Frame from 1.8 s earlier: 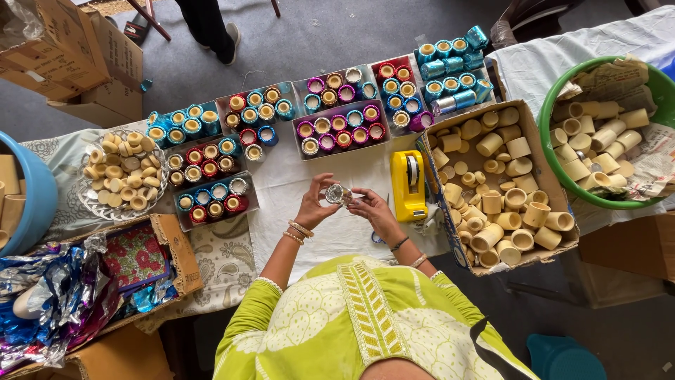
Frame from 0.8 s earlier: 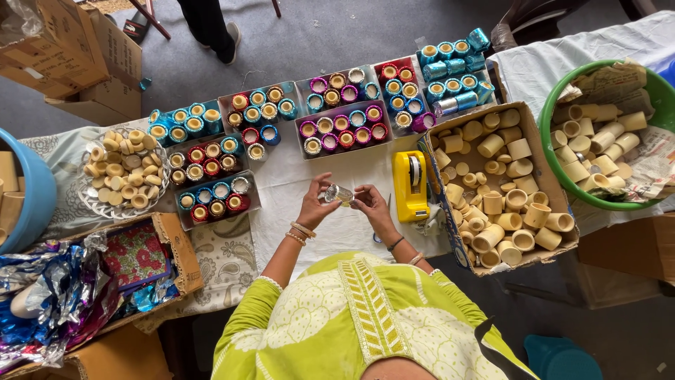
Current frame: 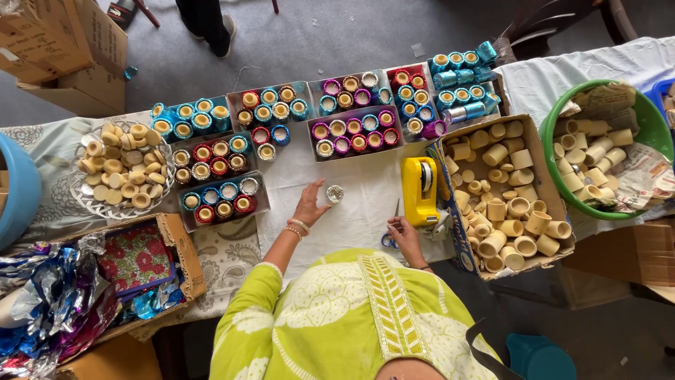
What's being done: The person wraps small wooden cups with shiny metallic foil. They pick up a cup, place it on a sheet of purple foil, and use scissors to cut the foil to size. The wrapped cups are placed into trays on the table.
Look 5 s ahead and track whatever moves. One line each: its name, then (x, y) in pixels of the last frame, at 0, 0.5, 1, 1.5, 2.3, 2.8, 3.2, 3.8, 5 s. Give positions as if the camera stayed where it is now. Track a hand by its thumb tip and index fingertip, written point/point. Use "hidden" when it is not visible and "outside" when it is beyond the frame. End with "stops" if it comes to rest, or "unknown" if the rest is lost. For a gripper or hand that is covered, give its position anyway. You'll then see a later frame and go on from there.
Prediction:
small round wooden insert: hidden hidden hidden hidden (259, 198) (325, 203) (371, 208) hidden (341, 188)
white wiping cloth: (440, 222) hidden hidden hidden hidden (441, 216) (435, 222) (403, 205) (415, 222)
left hand: (330, 208)/(324, 177) (280, 224)/(279, 219) (154, 214)/(152, 211) (159, 197)/(147, 189) (258, 202)/(261, 188) (331, 214)/(327, 193) (373, 220)/(375, 191) (393, 222)/(395, 191) (340, 191)/(340, 186)
right hand: (389, 226)/(389, 221) (390, 239)/(383, 234) (375, 249)/(376, 240) (375, 240)/(377, 241) (397, 237)/(400, 217) (430, 226)/(440, 215) (437, 226)/(445, 223) (406, 211)/(402, 198) (439, 229)/(437, 223)

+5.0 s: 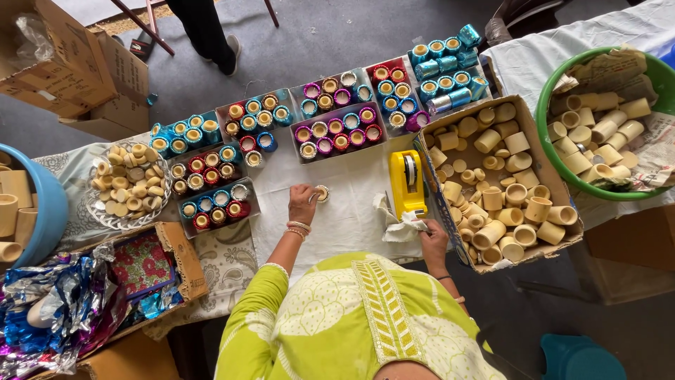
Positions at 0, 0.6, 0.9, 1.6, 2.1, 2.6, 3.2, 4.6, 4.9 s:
silver foil-wrapped cup: (321, 194) (324, 196) (326, 195) (323, 199) (280, 178) (280, 155) (282, 136) (282, 128) (282, 128)
small round wooden insert: (320, 193) (323, 194) (323, 195) (323, 198) (280, 177) (280, 154) (282, 135) (282, 127) (282, 127)
white wiping cloth: (400, 222) (399, 225) (399, 224) (395, 223) (395, 220) (395, 220) (395, 220) (371, 195) (376, 200)
left hand: (318, 195)/(318, 191) (317, 196)/(319, 198) (321, 195)/(322, 197) (329, 207)/(319, 182) (288, 184)/(273, 161) (287, 163)/(274, 138) (286, 149)/(278, 119) (311, 234)/(314, 212) (314, 234)/(317, 213)
right hand: (418, 228)/(415, 222) (418, 229)/(415, 220) (419, 229)/(415, 222) (422, 245)/(424, 233) (419, 245)/(421, 230) (415, 238)/(421, 224) (411, 239)/(418, 224) (371, 215)/(372, 206) (447, 198)/(444, 194)

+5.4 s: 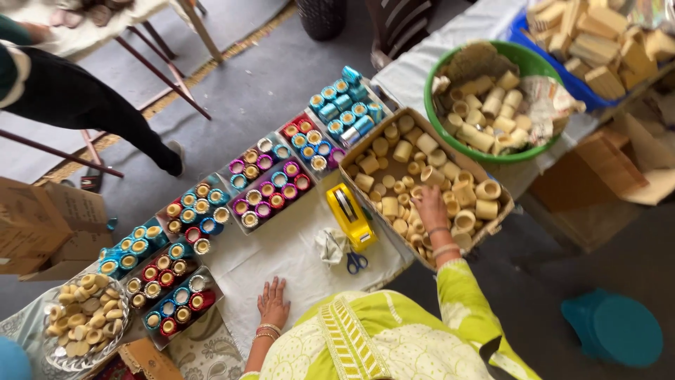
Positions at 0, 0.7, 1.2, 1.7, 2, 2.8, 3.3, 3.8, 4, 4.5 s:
white wiping cloth: (331, 245) (328, 246) (323, 245) (310, 250) (307, 265) (304, 359) outside (262, 289) (263, 305) (301, 256)
plain wooden cup: (419, 194) (304, 266) (292, 274) (280, 294) (246, 319) (191, 356) (176, 350) (205, 319) (208, 313) (215, 298)
left hand: (288, 303)/(284, 277) (308, 256)/(309, 250) (296, 258)/(298, 255) (288, 273)/(295, 261) (266, 293)/(278, 279) (219, 322)/(230, 308) (213, 329)/(220, 309) (255, 308)/(242, 291) (255, 302)/(246, 285) (261, 287)/(241, 272)
right hand: (411, 199)/(421, 190) (329, 254)/(323, 225) (331, 238)/(334, 238) (301, 256)/(296, 239) (300, 267)/(293, 265) outside/(303, 373) (380, 320)/(368, 312) (254, 294)/(246, 282) (253, 299)/(238, 296) (297, 251)/(289, 243)

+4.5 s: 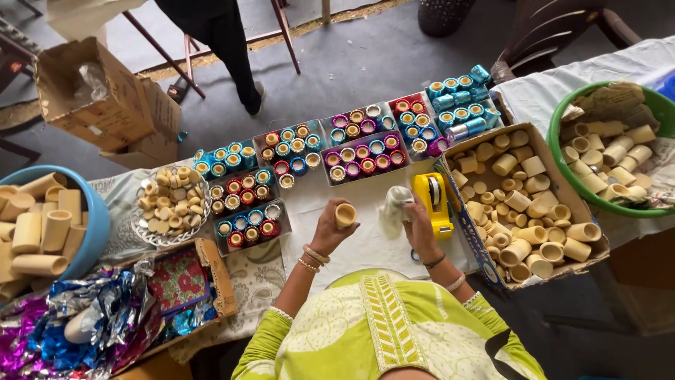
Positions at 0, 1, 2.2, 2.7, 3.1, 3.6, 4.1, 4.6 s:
white wiping cloth: (393, 211) (366, 191) (394, 214) (405, 203) (390, 225) (395, 239) stops
plain wooden cup: (345, 215) (348, 196) (377, 213) (357, 204) (343, 211) stops
left hand: (359, 224)/(348, 205) (351, 199)/(353, 185) (362, 219)/(363, 217) (345, 211)/(352, 206) (321, 242)/(323, 236) (288, 264)/(291, 259) (209, 295)/(208, 290) (196, 310)/(185, 313)
right hand: (402, 204)/(395, 195) (358, 199)/(353, 182) (387, 204)/(389, 218) (403, 214)/(399, 201) (394, 236)/(394, 217) (393, 266)/(391, 260) (395, 254)/(398, 249) (395, 248)/(398, 244)

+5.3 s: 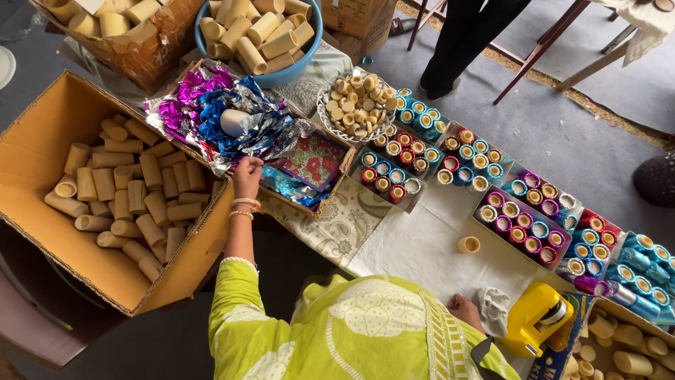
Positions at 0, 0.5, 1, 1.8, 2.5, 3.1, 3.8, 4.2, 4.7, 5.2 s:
turquoise foil sheet: (283, 182) (286, 173) (296, 173) (297, 176) (307, 196) (299, 187) stops
left hand: (263, 167)/(262, 164) (268, 156)/(264, 149) (267, 164)/(274, 161) (284, 172)/(284, 166) (296, 196)/(290, 191) (292, 195)/(293, 192) (248, 169)/(251, 170) (250, 171)/(250, 172) (247, 159)/(252, 152) (247, 155)/(249, 155)

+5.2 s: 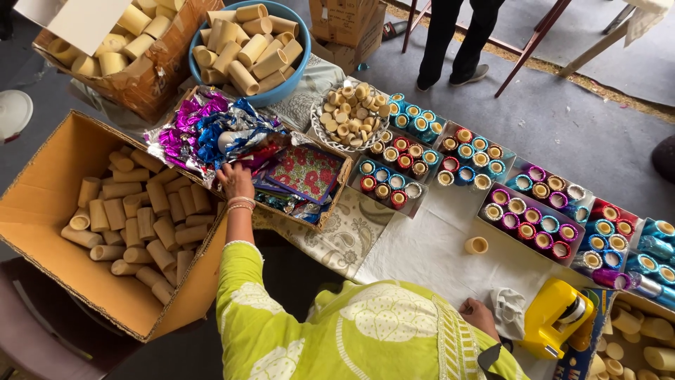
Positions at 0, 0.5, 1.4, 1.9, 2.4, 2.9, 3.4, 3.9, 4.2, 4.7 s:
red foil sheet: hidden (253, 154) (253, 154) (253, 154) (245, 164) (243, 153) (243, 182) (250, 157) (237, 156) (236, 180)
left hand: (246, 173)/(248, 172) (244, 170)/(246, 171) (237, 182)/(242, 171) (237, 172)/(234, 171) (248, 181)/(249, 181) (245, 175)/(246, 172) (258, 167)/(256, 171) (259, 176)/(259, 178) (250, 165)/(251, 166) (291, 171)/(289, 171)

